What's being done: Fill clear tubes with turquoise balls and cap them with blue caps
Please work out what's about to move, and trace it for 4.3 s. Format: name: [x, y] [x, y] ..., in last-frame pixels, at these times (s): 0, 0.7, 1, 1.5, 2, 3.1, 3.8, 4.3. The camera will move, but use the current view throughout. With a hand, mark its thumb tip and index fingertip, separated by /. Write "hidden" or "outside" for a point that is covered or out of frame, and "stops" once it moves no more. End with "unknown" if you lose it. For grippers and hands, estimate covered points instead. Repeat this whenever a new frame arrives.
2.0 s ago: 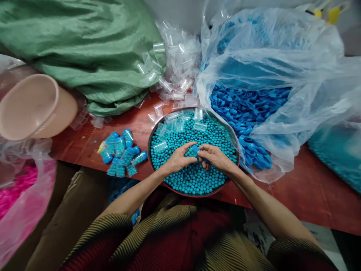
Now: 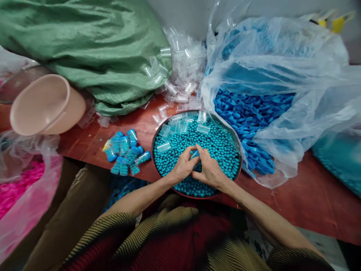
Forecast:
ball-filled clear tube with blue cap: [195, 156] [127, 154] hidden hidden hidden hidden hidden hidden
clear plastic tube: hidden hidden hidden hidden [181, 150] [186, 150] [195, 151] [198, 144]
left hand: [202, 157]/[201, 150] [139, 153]/[132, 143] [143, 156]/[146, 149] [159, 146]/[159, 140] [183, 153]/[183, 148] [191, 155]/[188, 150] [196, 161]/[196, 146] [197, 164]/[199, 152]
right hand: [189, 170]/[195, 143] [181, 159]/[175, 153] [163, 148]/[157, 145] [185, 146]/[181, 143] [192, 147]/[185, 144] [193, 137]/[190, 134] [201, 146]/[199, 145] [202, 144]/[199, 143]

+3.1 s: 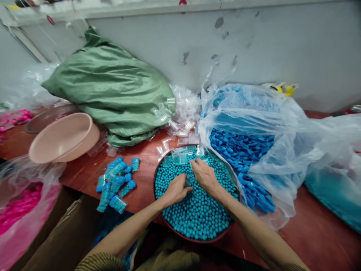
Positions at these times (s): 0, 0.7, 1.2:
clear plastic tube: [187, 183] [195, 185] [198, 177]
left hand: [191, 189]/[189, 184] [197, 196]/[196, 179] [197, 199]/[199, 186]
right hand: [193, 170]/[190, 167] [201, 180]/[199, 178] [202, 178]/[199, 176]

